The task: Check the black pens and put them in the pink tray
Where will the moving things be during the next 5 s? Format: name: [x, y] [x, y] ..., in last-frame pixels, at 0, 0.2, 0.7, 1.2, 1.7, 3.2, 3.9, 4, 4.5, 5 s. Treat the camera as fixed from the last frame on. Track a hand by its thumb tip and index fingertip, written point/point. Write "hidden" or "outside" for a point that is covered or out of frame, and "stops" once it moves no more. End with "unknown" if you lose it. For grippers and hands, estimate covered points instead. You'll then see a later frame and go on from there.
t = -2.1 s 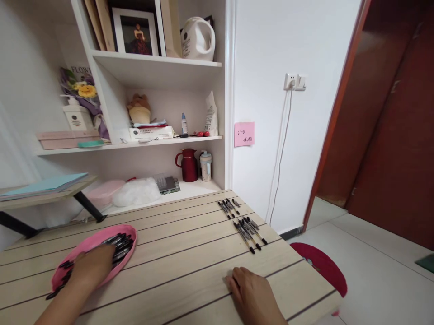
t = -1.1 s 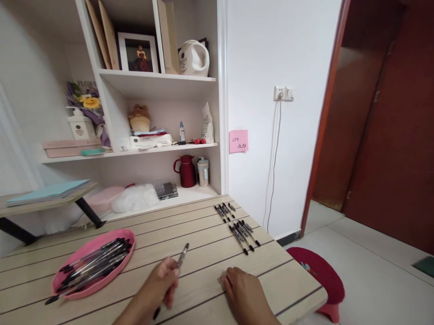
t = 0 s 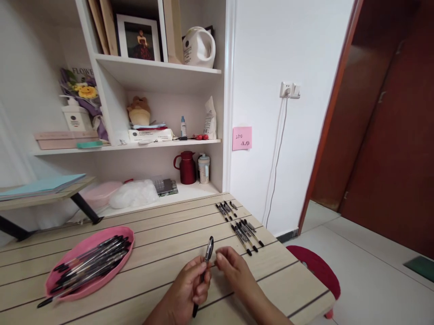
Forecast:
black pen: [203, 275] [201, 273] [198, 275] [199, 275] [194, 272] [188, 267] [189, 267] [189, 268] [189, 266] [191, 264]
clear and black pen cap: [210, 247] [207, 246] [203, 242] [211, 233] [209, 235] [206, 239] [204, 240] [204, 241] [209, 242] [211, 250]
left hand: [208, 262]/[209, 265] [208, 259]/[206, 264] [205, 260]/[206, 253] [205, 263]/[208, 257] [199, 257]/[201, 252] [192, 253]/[195, 244] stops
right hand: [218, 255]/[217, 265] [202, 239]/[206, 250] [202, 236]/[201, 246] [213, 226]/[210, 225] [208, 232]/[208, 230] [207, 236]/[205, 233] [204, 236]/[203, 235] [204, 236]/[204, 235] [208, 238]/[208, 235] [209, 248]/[209, 241]

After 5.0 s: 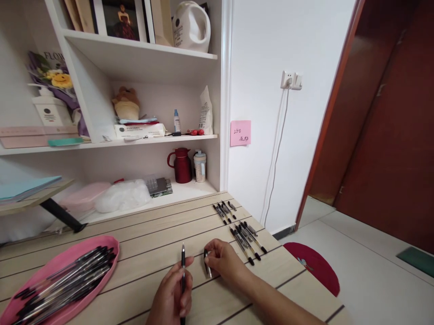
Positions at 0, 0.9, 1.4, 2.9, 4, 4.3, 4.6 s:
black pen: [183, 283] [184, 286] [184, 287] [189, 297] [189, 301] stops
left hand: [186, 270]/[189, 259] [186, 269]/[191, 259] [187, 270]/[191, 260] [196, 272]/[200, 278] stops
right hand: [205, 260]/[205, 251] [236, 236]/[232, 234] [234, 236]/[230, 234] [193, 252]/[198, 259] [196, 254]/[197, 264] stops

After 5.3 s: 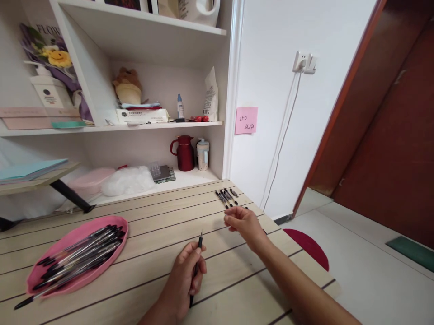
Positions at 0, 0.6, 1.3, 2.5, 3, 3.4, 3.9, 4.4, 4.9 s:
black pen: [196, 269] [196, 269] [196, 269] [234, 232] stops
left hand: [201, 249]/[205, 251] [202, 249]/[205, 252] [202, 248]/[206, 251] [234, 222]/[232, 222] [233, 221]/[228, 219] [232, 218]/[229, 218] [228, 224]/[224, 218] unknown
right hand: [225, 217]/[226, 215] [247, 234]/[245, 236] [243, 233]/[244, 234] [268, 252]/[266, 256] [269, 253]/[267, 256] [269, 253]/[267, 256] [271, 247]/[266, 253] [281, 240]/[272, 237] [269, 252]/[273, 265]

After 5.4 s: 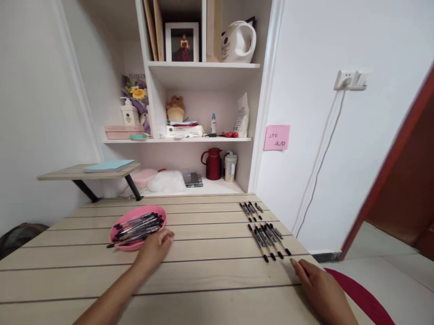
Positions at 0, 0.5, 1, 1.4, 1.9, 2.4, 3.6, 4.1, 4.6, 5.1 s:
black pen: hidden hidden [206, 237] [218, 242] [215, 241] [216, 240] [220, 248] [215, 243] [217, 243] [223, 228]
clear and black pen cap: hidden hidden [213, 219] [222, 224] [222, 222] [219, 225] [231, 217] [227, 220] [229, 219] [235, 207]
left hand: [169, 238]/[173, 237] [141, 218]/[138, 215] [210, 232]/[208, 235] [223, 236]/[219, 240] [220, 235]/[220, 237] [222, 237]/[219, 239] [226, 241]/[227, 240] [221, 235]/[222, 234] [222, 234]/[224, 233] [228, 220]/[229, 221]
right hand: [292, 264]/[298, 279] [291, 263]/[295, 277] [238, 231]/[234, 234] [220, 216]/[218, 225] [224, 215]/[218, 219] [217, 220]/[217, 226] [232, 211]/[230, 213] [222, 216]/[223, 224] [219, 215]/[221, 223] [227, 203]/[228, 210]

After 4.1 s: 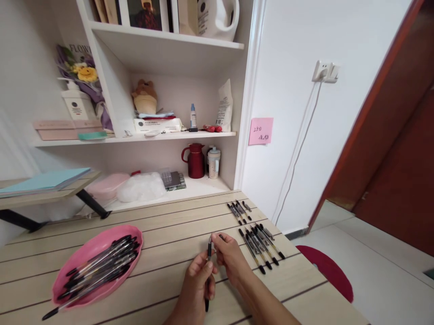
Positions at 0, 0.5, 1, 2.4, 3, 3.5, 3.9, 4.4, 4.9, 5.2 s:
black pen: [208, 273] [210, 271] [215, 247] [215, 247] [215, 247] [217, 241] [222, 229] [220, 222] stops
clear and black pen cap: [219, 238] [221, 236] [227, 219] [227, 218] [229, 212] [249, 203] [246, 205] [237, 197] [232, 204] [226, 204]
left hand: [214, 261]/[214, 255] [215, 258]/[216, 252] [220, 237]/[220, 234] [219, 236]/[221, 233] [219, 236]/[221, 233] [220, 231]/[220, 229] [223, 221]/[223, 222] [218, 216]/[219, 215] [219, 216]/[218, 210] [221, 215]/[221, 210]
right hand: [214, 234]/[215, 243] [210, 235]/[213, 242] [217, 217]/[219, 224] [216, 218]/[217, 222] [220, 210]/[221, 214] [238, 203]/[240, 207] [236, 206]/[240, 209] [233, 204]/[233, 205] [232, 212]/[232, 211] [223, 211]/[224, 210]

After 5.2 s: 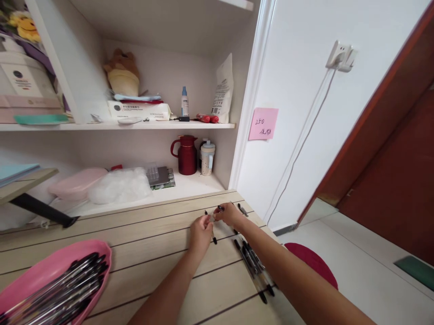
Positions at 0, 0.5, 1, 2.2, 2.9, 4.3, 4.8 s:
left hand: [213, 224]/[213, 217] [212, 225]/[210, 226] [211, 225]/[209, 227] [211, 226]/[209, 226] [212, 232]/[213, 224] [205, 229]/[208, 220] [205, 229]/[208, 220]
right hand: [215, 218]/[216, 217] [220, 206]/[221, 212] [219, 217]/[219, 213] [224, 218]/[227, 217] [212, 226]/[215, 232] [228, 224]/[231, 226] [225, 217]/[229, 220]

